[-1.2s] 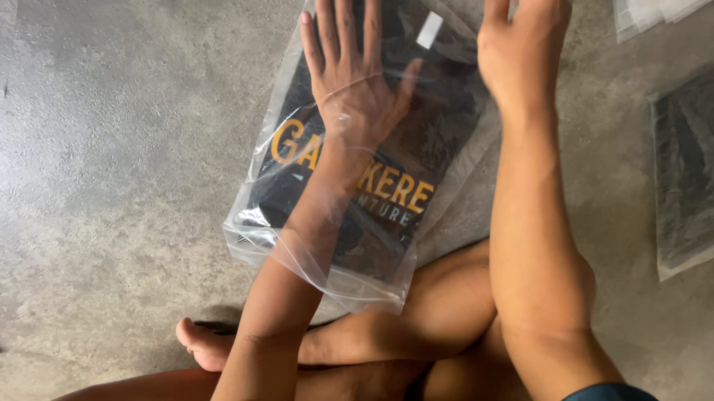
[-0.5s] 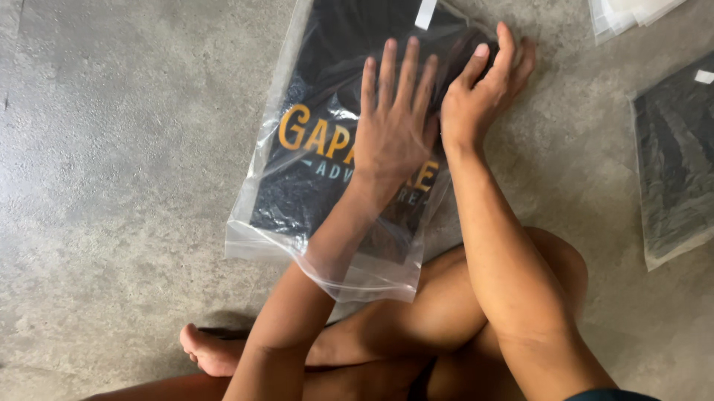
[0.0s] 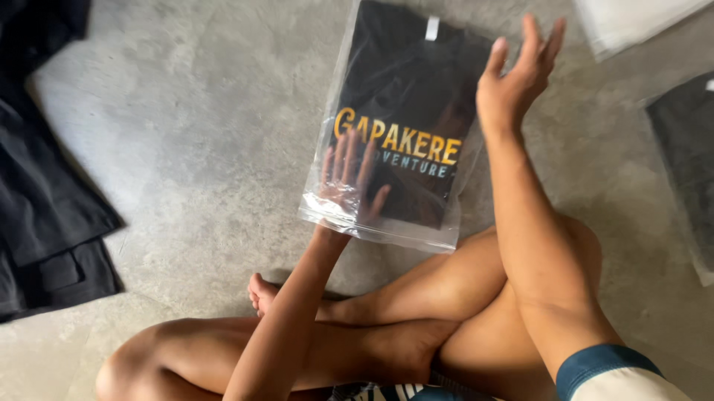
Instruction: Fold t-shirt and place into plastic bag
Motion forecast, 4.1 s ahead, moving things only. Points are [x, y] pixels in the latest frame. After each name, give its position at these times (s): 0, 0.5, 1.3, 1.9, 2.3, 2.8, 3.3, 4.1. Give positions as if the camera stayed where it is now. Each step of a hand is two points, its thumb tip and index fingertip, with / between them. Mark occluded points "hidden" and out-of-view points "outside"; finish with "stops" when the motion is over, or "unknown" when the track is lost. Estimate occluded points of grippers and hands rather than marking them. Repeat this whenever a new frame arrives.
folded black t-shirt with Gapakere print: [404, 117] [386, 139] [331, 136] [336, 122] stops
clear plastic zip bag: [399, 128] [385, 149] [340, 143] [341, 130] [354, 128] [335, 141] [338, 146] [341, 160]
left hand: [389, 181]/[371, 138] [375, 226]/[333, 180] [364, 286]/[345, 245] [264, 62]/[240, 24] [317, 114]/[291, 65] [303, 173]/[284, 130] [300, 246]/[236, 197] [306, 261]/[230, 214]
right hand: [500, 45]/[523, 18] [403, 152]/[416, 115] [390, 196]/[389, 175] [392, 10]/outside outside [370, 141]/[385, 106] [396, 194]/[419, 160] [320, 265]/[319, 247]

